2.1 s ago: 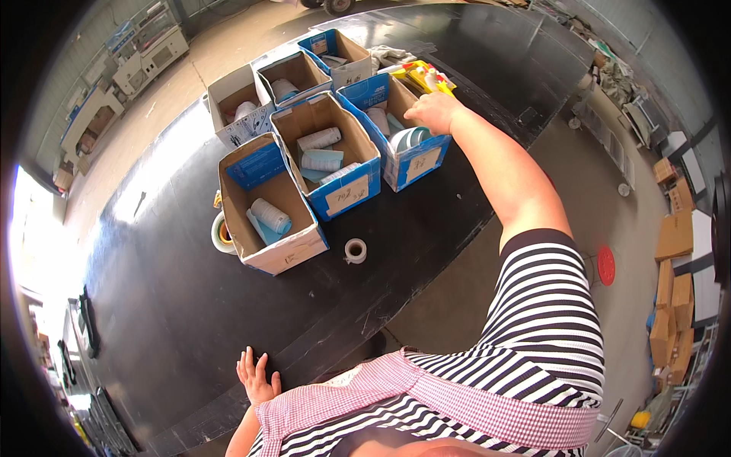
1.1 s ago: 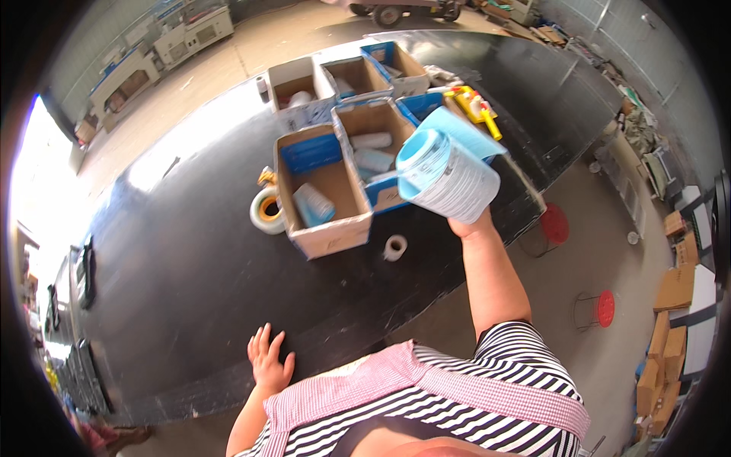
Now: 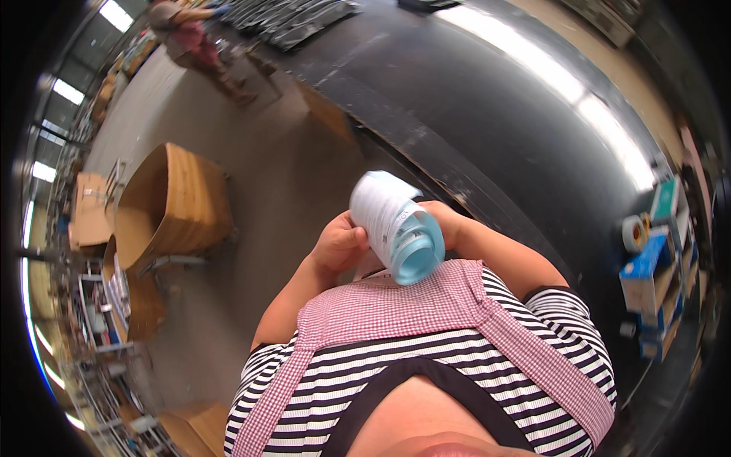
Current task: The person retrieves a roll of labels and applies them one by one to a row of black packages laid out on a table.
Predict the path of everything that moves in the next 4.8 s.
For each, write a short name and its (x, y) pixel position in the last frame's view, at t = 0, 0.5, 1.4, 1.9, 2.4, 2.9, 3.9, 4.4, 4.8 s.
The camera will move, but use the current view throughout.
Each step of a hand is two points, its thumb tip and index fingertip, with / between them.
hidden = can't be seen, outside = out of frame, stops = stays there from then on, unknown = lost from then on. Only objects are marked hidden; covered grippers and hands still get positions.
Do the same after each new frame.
roll of labels with blue backing: (397, 228) (317, 138) (240, 76) (222, 55) (236, 41) (259, 52) (263, 45) (264, 42) (269, 38)
white printed label: hidden hidden hidden hidden hidden (301, 9) (328, 16) (329, 17) (339, 19)
left hand: (363, 229)/(387, 209) (293, 133)/(313, 137) (238, 90)/(239, 75) (223, 66)/(224, 56) (231, 57)/(235, 47) (244, 58)/(253, 53) (255, 46)/(261, 43) (254, 44)/(261, 41) (259, 37)/(266, 36)
right hand: (399, 213)/(390, 218) (329, 153)/(311, 119) (239, 88)/(232, 73) (225, 61)/(218, 53) (232, 47)/(229, 40) (312, 2)/(309, 6) (327, 30)/(329, 23) (309, 35)/(322, 28) (321, 34)/(335, 23)

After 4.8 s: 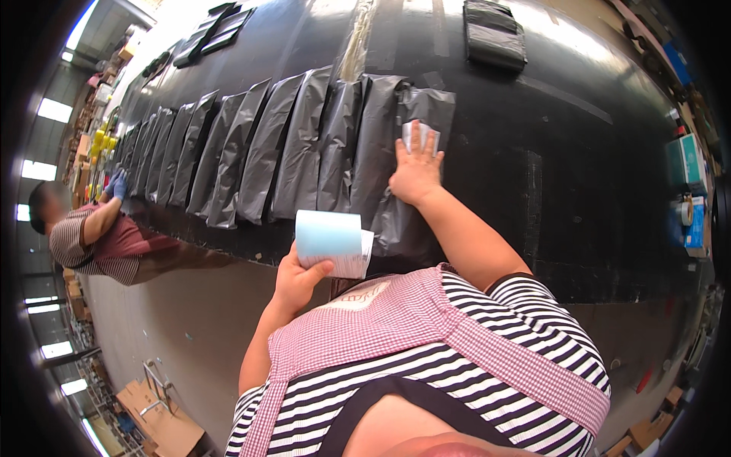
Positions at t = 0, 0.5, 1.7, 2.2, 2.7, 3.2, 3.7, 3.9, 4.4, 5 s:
roll of labels with blue backing: (332, 243) (331, 219) (360, 201) (406, 226) (397, 231) (399, 231) (387, 236) (362, 231) (304, 206) (296, 207)
white printed label: (420, 137) (436, 153) stops
white printed label: hidden hidden (414, 106) (389, 129) (378, 136) (382, 146) (388, 135) (401, 134) (393, 141) (393, 141)
left hand: (328, 263)/(328, 246) (297, 222)/(326, 216) (336, 228)/(344, 214) (389, 243)/(384, 236) (373, 243)/(382, 235) (378, 244)/(383, 235) (369, 247)/(366, 241) (345, 236)/(355, 225) (279, 190)/(313, 192) (295, 219)/(299, 203)
right hand: (399, 174)/(402, 140) (340, 257)/(321, 234) (446, 92)/(434, 97) (396, 155)/(389, 138) (383, 163)/(377, 146) (386, 173)/(381, 157) (373, 159)/(376, 138) (386, 159)/(386, 141) (317, 235)/(292, 216) (302, 207)/(305, 198)

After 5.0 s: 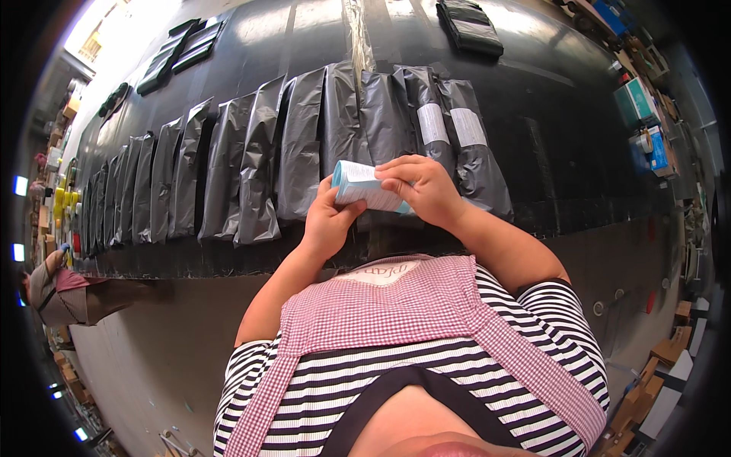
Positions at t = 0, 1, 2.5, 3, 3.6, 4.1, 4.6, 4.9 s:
roll of labels with blue backing: (368, 189) (282, 201) (290, 210) (297, 218) (331, 144) (385, 199) (374, 215) (375, 215)
white printed label: (363, 174) (386, 122) stops
white printed label: hidden hidden (278, 206) (310, 123) (375, 57) (358, 55) (336, 107) (340, 109)
left hand: (362, 204)/(362, 188) (260, 217)/(270, 192) (298, 229)/(297, 218) (288, 246)/(288, 235) (314, 149)/(315, 147) (368, 208)/(369, 189) (359, 239)/(356, 225) (359, 237)/(358, 223)
right hand: (385, 183)/(383, 175) (388, 146)/(382, 127) (312, 220)/(292, 197) (330, 95)/(325, 106) (402, 61)/(391, 61) (378, 76)/(377, 64) (350, 132)/(339, 116) (350, 133)/(340, 118)

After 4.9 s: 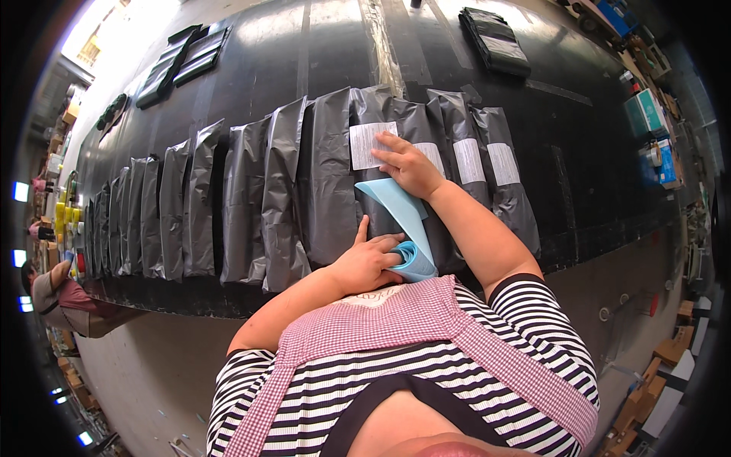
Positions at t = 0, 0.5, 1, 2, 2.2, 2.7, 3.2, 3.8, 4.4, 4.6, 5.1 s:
roll of labels with blue backing: (411, 258) (409, 258) (349, 231) (294, 232) (291, 231) (298, 246) (146, 274) (174, 245) (238, 172) (242, 171) (252, 225)
white printed label: hidden hidden hidden (263, 244) (261, 241) (308, 133) (308, 148) (315, 155) (316, 155) (319, 148) (319, 156)
long black plastic package: (282, 194) (282, 194) (282, 194) (282, 194) (282, 194) (282, 194) (282, 194) (282, 194) (271, 186) (268, 187) (234, 233)
left hand: (396, 281)/(394, 267) (396, 282)/(392, 266) (322, 212)/(349, 210) (298, 247)/(302, 236) (299, 246)/(302, 233) (291, 263)/(293, 258) (144, 293)/(152, 273) (167, 269)/(177, 247) (224, 190)/(235, 172) (226, 191)/(237, 171) (224, 231)/(254, 212)
right hand: (382, 168)/(371, 152) (357, 160)/(356, 138) (377, 264)/(362, 250) (308, 255)/(295, 230) (306, 247)/(294, 228) (335, 95)/(335, 110) (328, 163)/(319, 147) (330, 173)/(322, 157) (313, 181)/(315, 146) (317, 188)/(312, 157) (283, 261)/(259, 258)

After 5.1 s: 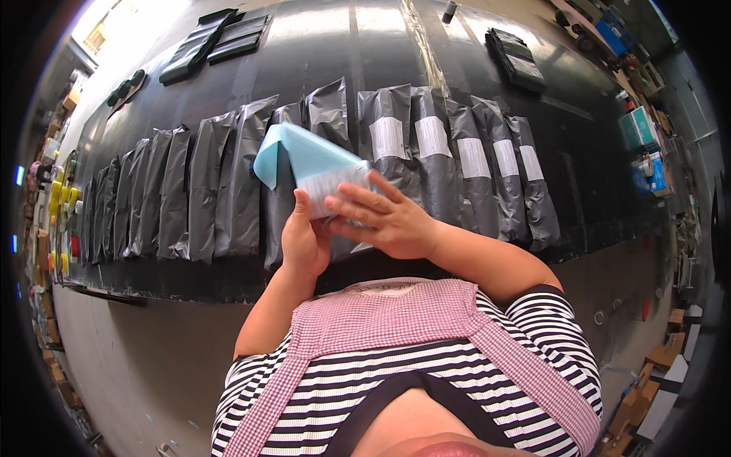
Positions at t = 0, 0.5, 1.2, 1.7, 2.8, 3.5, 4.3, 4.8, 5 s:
roll of labels with blue backing: (333, 191) (321, 206) (253, 208) (250, 192) (252, 201) (258, 203) (258, 203) (240, 216) (236, 230)
white printed label: hidden (317, 195) (340, 70) (371, 179) (334, 167) (335, 161) (340, 163) (329, 142) (335, 145)
long black plastic package: (332, 128) (332, 128) (332, 128) (332, 128) (332, 128) (332, 128) (332, 128) (322, 180) (330, 172)
left hand: (302, 193)/(328, 181) (325, 229)/(328, 214) (246, 226)/(254, 218) (236, 208)/(247, 196) (228, 221)/(255, 197) (233, 220)/(257, 199) (231, 221)/(257, 199) (210, 229)/(227, 208) (213, 226)/(237, 215)
right hand: (364, 229)/(340, 225) (341, 231)/(321, 202) (367, 62)/(344, 78) (393, 179)/(378, 169) (333, 193)/(325, 173) (334, 188)/(324, 174) (315, 188)/(315, 163) (310, 158)/(315, 130) (258, 269)/(234, 268)

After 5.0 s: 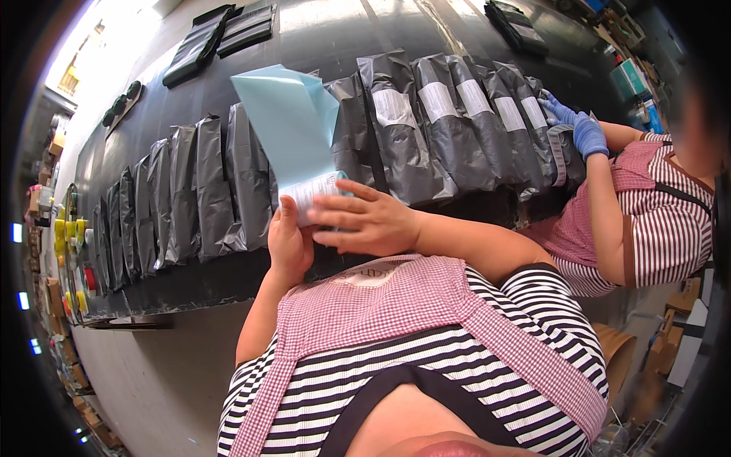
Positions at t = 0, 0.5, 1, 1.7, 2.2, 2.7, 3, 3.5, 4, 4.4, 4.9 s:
roll of labels with blue backing: (313, 199) (306, 196) (274, 189) (162, 201) (189, 191) (225, 190) (282, 197) (279, 196) (268, 216) (127, 238) (155, 218)
white printed label: hidden (298, 191) (327, 81) (340, 125) (342, 127) (350, 114) stops
white printed label: hidden hidden hidden hidden hidden hidden hidden (274, 185) (271, 135) (281, 115) (296, 134)
left hand: (284, 199)/(305, 187) (313, 217)/(317, 206) (272, 208)/(276, 202) (167, 208)/(164, 201) (190, 203)/(186, 194) (218, 207)/(218, 196) (250, 199)/(275, 191) (290, 217)/(289, 204) (258, 236)/(261, 228) (129, 252)/(134, 236) (151, 231)/(158, 218)
right hand: (344, 236)/(322, 238) (328, 209)/(312, 186) (362, 59)/(343, 67) (351, 147)/(338, 134) (331, 148)/(327, 125) (340, 139)/(336, 112) (318, 223)/(284, 212) (302, 205)/(287, 182) (287, 107)/(282, 121) (294, 135)/(283, 120) (303, 157)/(295, 143)

